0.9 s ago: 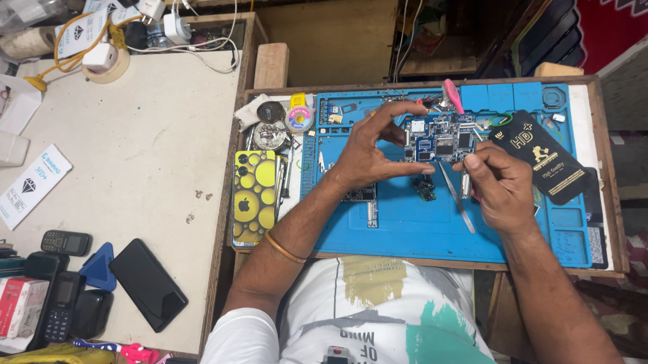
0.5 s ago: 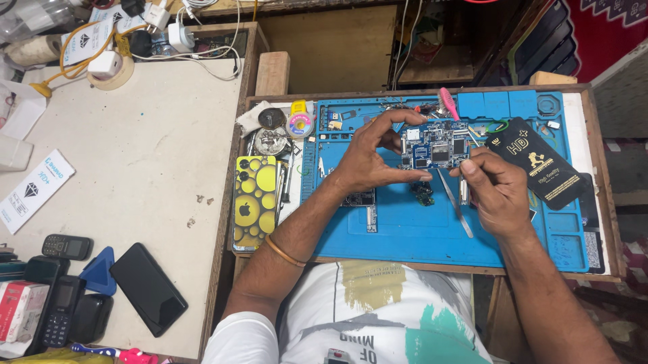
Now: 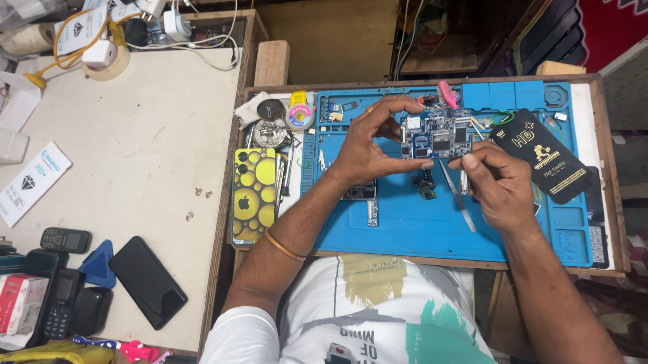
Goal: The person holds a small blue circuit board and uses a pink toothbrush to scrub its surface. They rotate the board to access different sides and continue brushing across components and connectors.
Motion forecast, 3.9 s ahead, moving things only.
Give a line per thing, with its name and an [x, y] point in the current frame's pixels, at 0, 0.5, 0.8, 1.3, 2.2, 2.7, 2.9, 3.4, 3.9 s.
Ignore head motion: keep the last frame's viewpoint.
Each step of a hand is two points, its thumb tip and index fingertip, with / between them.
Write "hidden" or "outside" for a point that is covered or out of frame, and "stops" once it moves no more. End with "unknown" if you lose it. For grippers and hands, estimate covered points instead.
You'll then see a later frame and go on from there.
left hand: [428, 167]/[421, 112] [426, 161]/[420, 101] [428, 163]/[421, 106] [425, 157]/[425, 102] [424, 158]/[425, 105] [425, 158]/[417, 99] [426, 158]/[413, 102] [425, 161]/[412, 106] [428, 170]/[416, 90]
right hand: [467, 159]/[454, 165] [466, 158]/[452, 163] [464, 160]/[451, 165] [459, 168]/[447, 169] [454, 175]/[444, 171] [462, 162]/[450, 164] [469, 155]/[456, 156] [469, 155]/[456, 161] [460, 157]/[451, 166]

